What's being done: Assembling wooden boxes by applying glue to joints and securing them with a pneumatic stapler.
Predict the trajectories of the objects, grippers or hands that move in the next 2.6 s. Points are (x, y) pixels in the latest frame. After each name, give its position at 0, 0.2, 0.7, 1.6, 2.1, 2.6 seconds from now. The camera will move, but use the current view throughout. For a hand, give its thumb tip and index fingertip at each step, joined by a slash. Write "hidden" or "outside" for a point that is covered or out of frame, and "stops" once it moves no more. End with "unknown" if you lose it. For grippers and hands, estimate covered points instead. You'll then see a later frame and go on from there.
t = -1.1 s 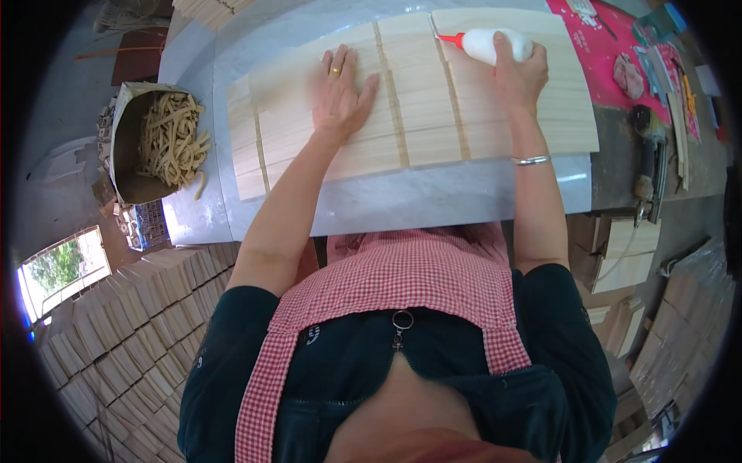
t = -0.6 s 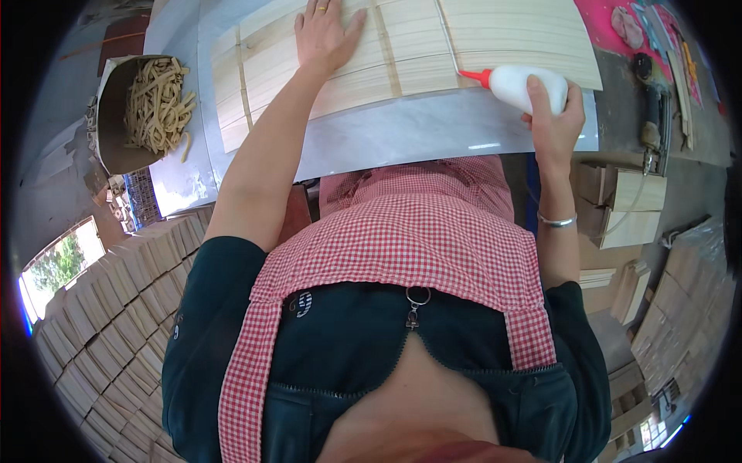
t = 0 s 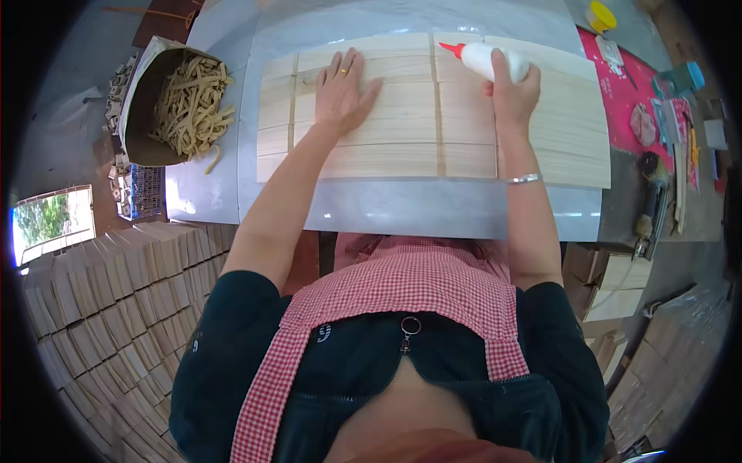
white glue bottle with red nozzle: (488, 61) (473, 48) (493, 146) (351, 61) (335, 56) (336, 121)
left hand: (375, 79)/(354, 53) (377, 83)/(356, 57) (373, 80)/(353, 61) (289, 87)/(284, 71) (288, 88)/(284, 71) (289, 118)/(287, 98)
right hand: (503, 58)/(512, 67) (478, 42)/(499, 51) (501, 143)/(516, 142) (352, 54)/(378, 54) (333, 53)/(361, 48) (330, 118)/(360, 104)

